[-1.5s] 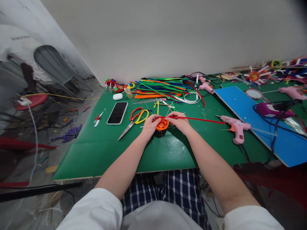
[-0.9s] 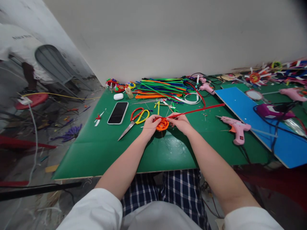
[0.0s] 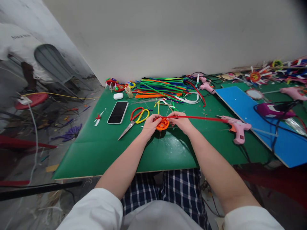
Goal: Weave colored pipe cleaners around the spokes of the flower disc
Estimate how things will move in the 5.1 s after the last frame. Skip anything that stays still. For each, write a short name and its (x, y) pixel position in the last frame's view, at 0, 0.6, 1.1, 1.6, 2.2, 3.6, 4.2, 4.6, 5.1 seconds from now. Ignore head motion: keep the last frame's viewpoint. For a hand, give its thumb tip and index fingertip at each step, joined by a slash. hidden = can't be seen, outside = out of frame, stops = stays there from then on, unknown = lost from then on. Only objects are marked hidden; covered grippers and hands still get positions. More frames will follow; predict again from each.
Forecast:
orange woven flower disc with spokes: (162, 124) (164, 126) (165, 127) (164, 126) (164, 128) (165, 130) (163, 127) (161, 123) (162, 123)
red pipe cleaner: (197, 118) (173, 96) (143, 109) (142, 109) (144, 114) (178, 103) (182, 107) (187, 110) (194, 116)
left hand: (163, 118)/(162, 117) (164, 120)/(164, 118) (164, 121)/(164, 120) (165, 122)/(164, 119) (166, 124)/(165, 122) (169, 126)/(168, 124) (167, 123)/(167, 122) (164, 118)/(163, 118) (164, 118)/(162, 117)

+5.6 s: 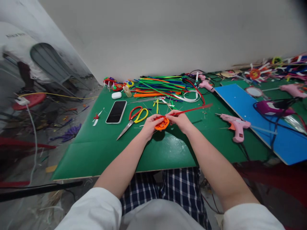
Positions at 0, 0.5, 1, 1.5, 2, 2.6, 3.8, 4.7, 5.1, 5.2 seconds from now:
orange woven flower disc with spokes: (161, 123) (161, 123) (161, 123) (163, 125) (165, 128) (165, 127) (165, 129) (161, 124) stops
red pipe cleaner: (189, 111) (194, 111) (194, 103) (178, 105) (145, 127) (162, 95) (156, 103) (191, 111) (192, 108) (192, 108)
left hand: (165, 118)/(163, 118) (164, 118)/(162, 117) (164, 118)/(162, 117) (164, 120)/(162, 118) (164, 122)/(164, 120) (165, 122)/(165, 121) (168, 125)/(167, 123) (165, 119)/(164, 119) stops

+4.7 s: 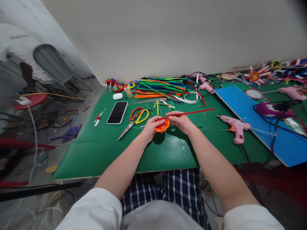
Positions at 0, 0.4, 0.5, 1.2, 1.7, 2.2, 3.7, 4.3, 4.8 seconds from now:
red pipe cleaner: (192, 112) (192, 110) (192, 110) (192, 118) (190, 119) (190, 118) (189, 115) (187, 107) (189, 118)
left hand: (165, 120)/(164, 120) (165, 120)/(164, 120) (165, 120)/(163, 119) (162, 117)/(160, 117) stops

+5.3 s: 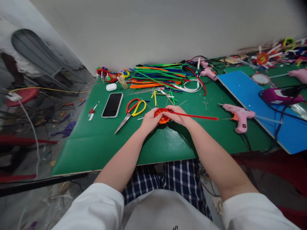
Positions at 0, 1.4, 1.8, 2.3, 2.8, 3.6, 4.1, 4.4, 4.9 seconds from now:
red pipe cleaner: (192, 116) (190, 107) (191, 111) (165, 113) (146, 114) (145, 104) (175, 95) (180, 89) (189, 95)
left hand: (163, 114)/(164, 112) (159, 110)/(158, 106) (159, 111)/(158, 106) (161, 112)/(162, 108) (161, 112)/(161, 108) (161, 111)/(161, 108) (161, 111)/(161, 107) (162, 112)/(163, 108) (164, 115)/(165, 111)
right hand: (164, 113)/(165, 114) (166, 111)/(165, 110) (167, 112)/(165, 111) (167, 115)/(168, 114) (166, 113)/(166, 112) (165, 111)/(164, 110) (168, 107)/(167, 106) (170, 106)/(169, 105) (171, 117)/(171, 112)

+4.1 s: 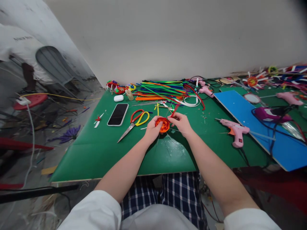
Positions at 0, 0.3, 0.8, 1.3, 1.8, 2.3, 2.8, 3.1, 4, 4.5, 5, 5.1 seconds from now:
orange woven flower disc with spokes: (163, 125) (163, 126) (163, 128) (161, 125) (157, 121) (158, 121) (165, 119) (170, 121) (167, 129) stops
red pipe cleaner: (176, 109) (181, 104) (189, 110) (187, 114) (185, 122) (184, 124) (191, 118) (193, 116) (186, 118) stops
left hand: (163, 122)/(164, 118) (164, 123)/(165, 119) (166, 126)/(167, 122) (164, 124)/(164, 119) (159, 119)/(157, 116) (159, 119)/(158, 115) (167, 124)/(164, 113) (164, 123)/(167, 116) (166, 123)/(164, 122) stops
right hand: (170, 118)/(169, 118) (172, 118)/(171, 117) (173, 128)/(173, 124) (170, 123)/(171, 122) (167, 122)/(166, 118) (167, 123)/(164, 117) (172, 116)/(172, 112) (174, 114)/(172, 113) (169, 121)/(167, 119) (169, 121)/(167, 121) stops

